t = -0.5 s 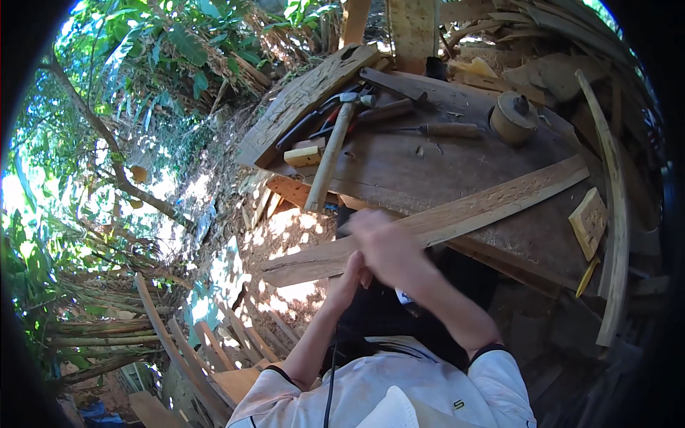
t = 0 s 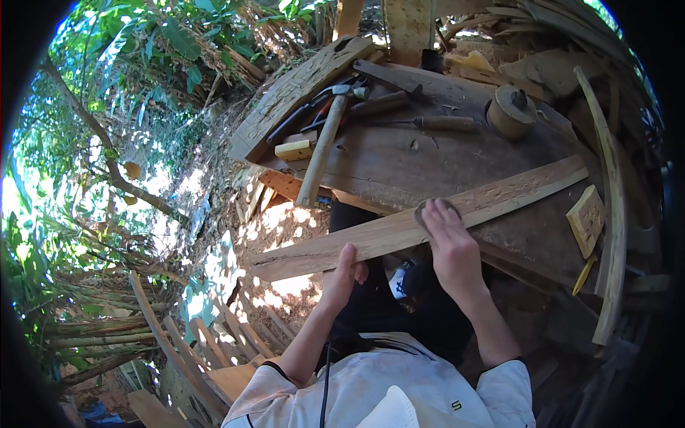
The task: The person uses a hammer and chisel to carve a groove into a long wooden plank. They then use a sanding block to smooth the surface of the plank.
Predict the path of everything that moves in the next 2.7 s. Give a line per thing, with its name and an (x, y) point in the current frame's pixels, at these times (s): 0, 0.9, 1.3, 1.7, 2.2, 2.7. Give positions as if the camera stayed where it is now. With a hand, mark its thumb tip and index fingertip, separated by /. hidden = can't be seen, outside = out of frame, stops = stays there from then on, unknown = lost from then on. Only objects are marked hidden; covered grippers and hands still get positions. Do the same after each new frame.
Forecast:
long wooden plank: (415, 226) (387, 231) (388, 226) (407, 220) (406, 208) (397, 219)
small dark sanding block: (430, 214) (475, 195) (486, 202) (529, 185) (477, 198) hidden
left hand: (347, 245)/(360, 259) (275, 245)/(289, 251) (269, 242)/(280, 244) (259, 242)/(272, 243) (284, 230)/(297, 222) (260, 255)/(262, 236)
right hand: (446, 222)/(440, 205) (485, 200)/(488, 196) (496, 212)/(488, 191) (523, 204)/(519, 185) (490, 213)/(484, 193) (515, 182)/(516, 165)

